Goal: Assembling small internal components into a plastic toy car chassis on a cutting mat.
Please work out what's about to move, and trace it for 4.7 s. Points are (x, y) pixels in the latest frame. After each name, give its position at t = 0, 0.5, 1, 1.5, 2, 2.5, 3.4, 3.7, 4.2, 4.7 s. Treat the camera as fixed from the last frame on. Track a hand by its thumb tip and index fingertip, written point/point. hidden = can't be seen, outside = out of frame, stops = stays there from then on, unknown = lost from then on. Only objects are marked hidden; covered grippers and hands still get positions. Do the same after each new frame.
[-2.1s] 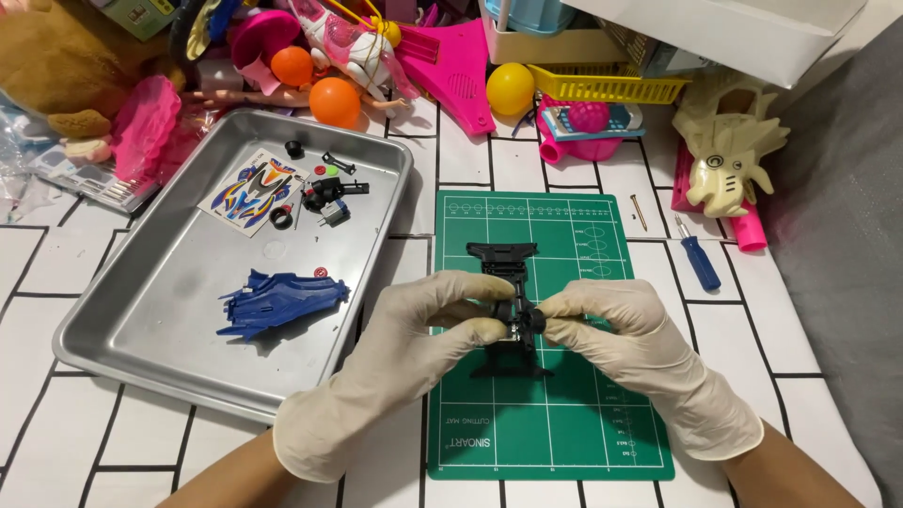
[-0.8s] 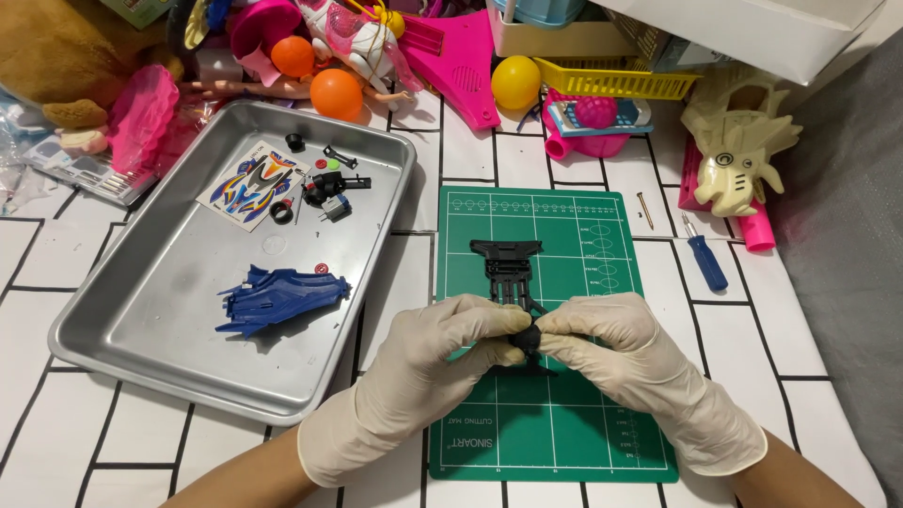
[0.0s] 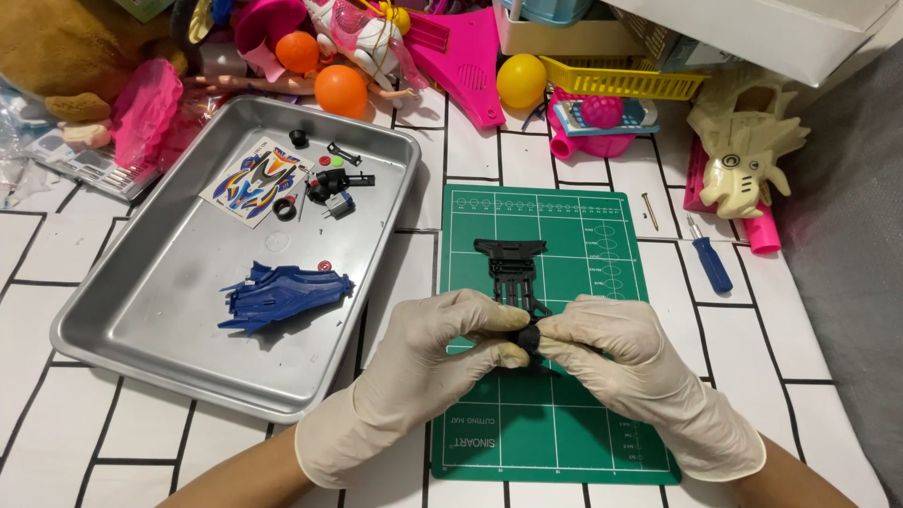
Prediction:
left hand: (522, 359)/(522, 322) (519, 349)/(530, 319) (508, 346)/(531, 326) (519, 352)/(523, 318) (514, 349)/(525, 320) (513, 362)/(522, 326) (521, 361)/(530, 331) (522, 362)/(523, 333) (520, 358)/(519, 325) (509, 371)/(506, 337)

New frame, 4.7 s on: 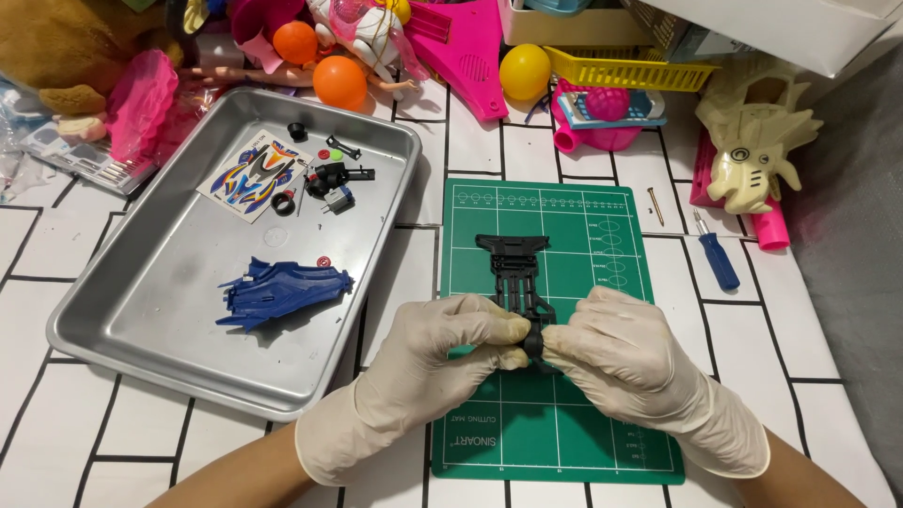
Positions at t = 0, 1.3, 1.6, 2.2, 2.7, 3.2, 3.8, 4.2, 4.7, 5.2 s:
black wheel on metal axle: (533, 343) (533, 346) (534, 343) (527, 320) (537, 314) (597, 245) (605, 254) stops
black rubber tire: (532, 343) (532, 346) (533, 342) (523, 317) (534, 312) hidden hidden hidden hidden hidden
left hand: (512, 371)/(509, 336) (520, 370)/(522, 339) (530, 364)/(529, 327) (516, 338)/(528, 307) (520, 340)/(526, 300) (346, 189)/(341, 164) (298, 212)/(292, 212) (281, 219)/(275, 224) (275, 194)/(253, 180) (444, 291)/(434, 290)
right hand: (545, 349)/(547, 338) (539, 353)/(545, 349) (541, 348)/(543, 343) (545, 326)/(549, 317) (572, 309)/(575, 304) (610, 241)/(617, 240) (609, 240)/(612, 248) (606, 240)/(607, 238) (614, 240)/(639, 184) (558, 295)/(570, 280)

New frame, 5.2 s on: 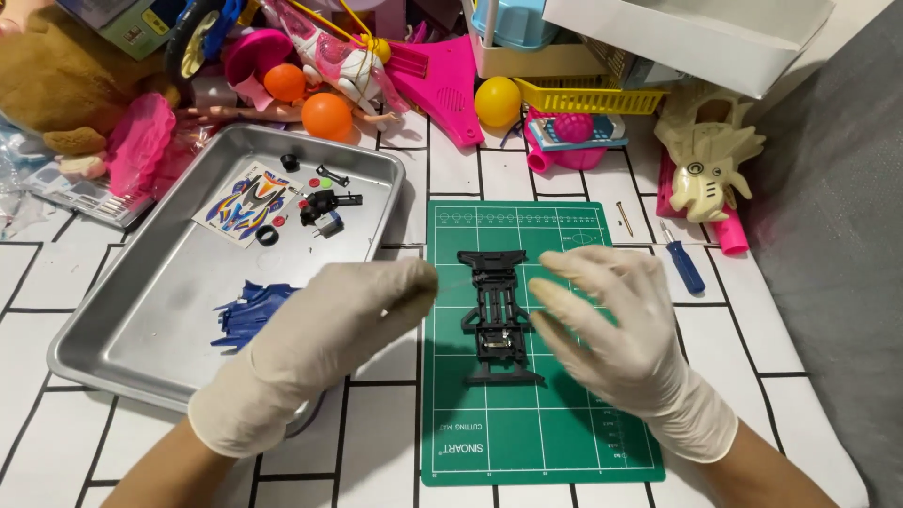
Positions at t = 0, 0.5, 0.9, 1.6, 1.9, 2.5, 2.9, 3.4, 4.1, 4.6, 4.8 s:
black plastic wheel hub: (289, 162) (289, 162) (289, 162) (279, 147) (408, 258) (487, 329) (488, 330) (487, 332) stops
thin metal axle: hidden (485, 334) (526, 284) (551, 280) (540, 293) (511, 328) (506, 327) (504, 327) (506, 338) stops
left hand: (426, 303)/(416, 302) (471, 347)/(469, 331) (289, 165)/(287, 139) (295, 166)/(294, 143) (408, 269)/(422, 243) (490, 347)/(494, 316) (490, 348)/(495, 317) (488, 350)/(496, 321) (491, 355)/(497, 329) stops
right hand: (530, 301)/(538, 285) (513, 324)/(504, 317) (553, 290)/(532, 286) (574, 284)/(556, 285) (557, 289)/(548, 290) (534, 328)/(531, 321) (532, 328)/(527, 331) (534, 329)/(526, 334) (523, 348)/(514, 339) (523, 348)/(507, 344) (522, 348)/(507, 335)

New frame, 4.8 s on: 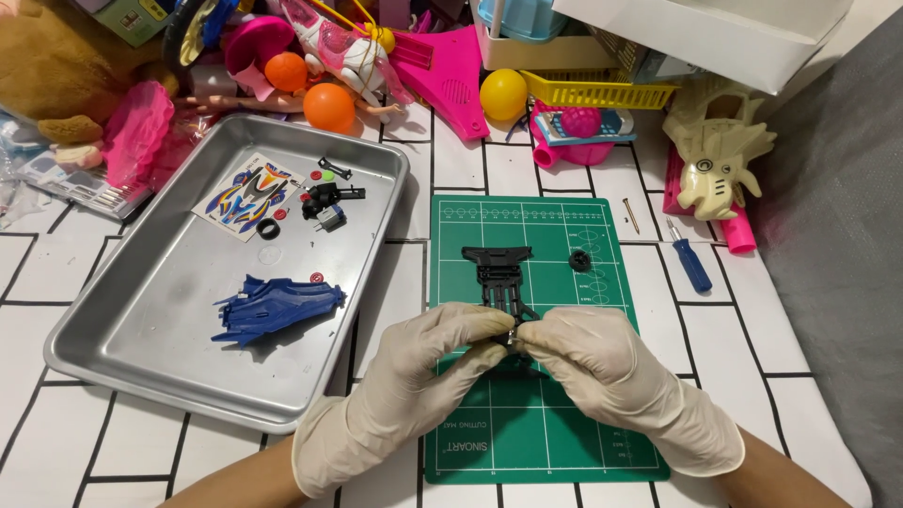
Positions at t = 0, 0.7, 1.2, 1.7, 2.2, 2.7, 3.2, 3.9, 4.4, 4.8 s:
right hand: (528, 347)/(514, 334) (531, 354)/(517, 349) (535, 339)/(523, 335) (530, 354)/(517, 339) (529, 348)/(518, 339) (525, 355)/(517, 346) (522, 346)/(515, 339) (525, 349)/(516, 353) stops

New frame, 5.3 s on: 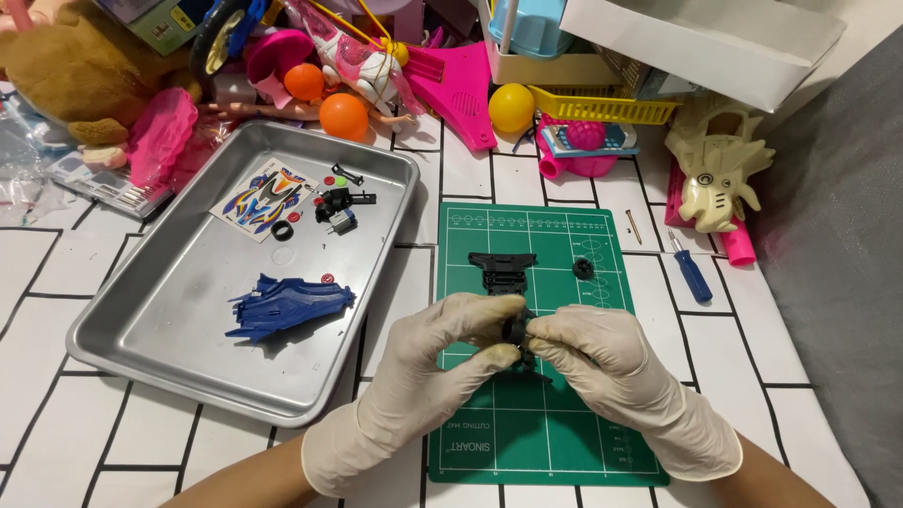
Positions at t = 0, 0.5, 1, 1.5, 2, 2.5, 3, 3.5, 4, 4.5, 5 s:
black plastic wheel hub: (514, 330) (513, 335) (515, 350) (517, 342) (516, 348) (518, 342) (516, 347) (513, 352) (509, 322) (520, 320) (534, 312)
black rubber tire: (282, 230) (282, 230) (282, 230) (282, 230) (282, 230) (282, 230) (282, 230) (282, 230) (280, 225) (278, 221) (517, 312)
left hand: (516, 358)/(516, 305) (513, 353)/(518, 321) (511, 361)/(512, 344) (509, 359)/(515, 328) (508, 366)/(515, 332) (512, 360)/(518, 326) (511, 365)/(516, 334) (504, 366)/(509, 346) (322, 219)/(316, 185) (281, 232)/(285, 218) (510, 329)/(525, 297)
right hand: (533, 348)/(529, 331) (529, 344)/(524, 340) (525, 354)/(522, 358) (532, 357)/(525, 346) (526, 358)/(524, 357) (532, 358)/(523, 350) (531, 356)/(523, 351) (522, 360)/(521, 361) (524, 352)/(521, 324) (529, 331)/(528, 330) (543, 322)/(542, 319)

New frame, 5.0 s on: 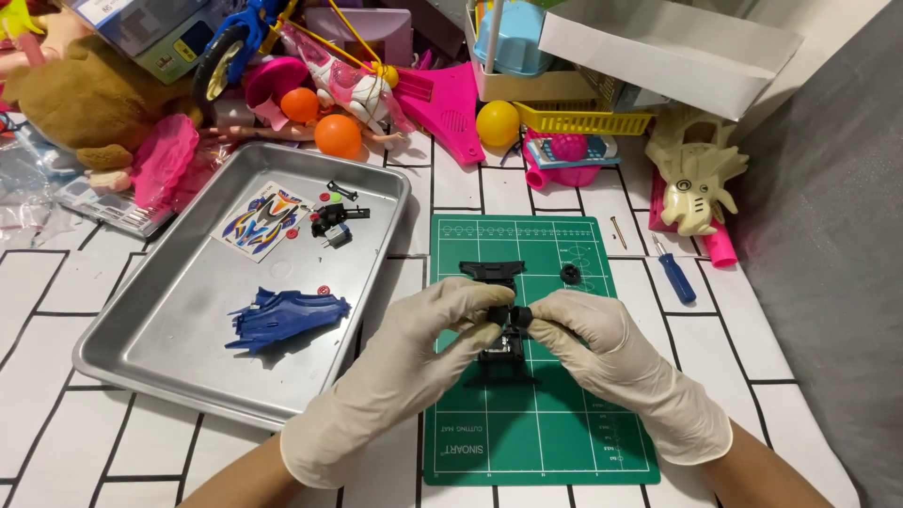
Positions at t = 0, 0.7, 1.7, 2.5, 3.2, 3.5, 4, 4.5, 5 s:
black plastic wheel hub: (521, 317) (513, 337) (515, 344) (514, 343) (514, 349) (513, 349) (514, 351) stops
black rubber tire: (498, 315) (502, 335) (505, 341) (505, 340) (507, 347) (505, 347) (506, 349) stops
left hand: (495, 333)/(508, 301) (502, 358)/(508, 320) (502, 359)/(508, 326) (505, 363)/(507, 329) (507, 375)/(512, 331) (510, 375)/(508, 333) (508, 375)/(513, 333) (507, 378)/(510, 334) (509, 386)/(511, 338)
right hand: (529, 326)/(529, 324) (520, 343)/(523, 343) (524, 351)/(529, 352) (522, 349)/(524, 349) (525, 353)/(529, 356) (527, 353)/(527, 351) (525, 354)/(528, 356) (522, 357)/(526, 353) (518, 362)/(526, 364)

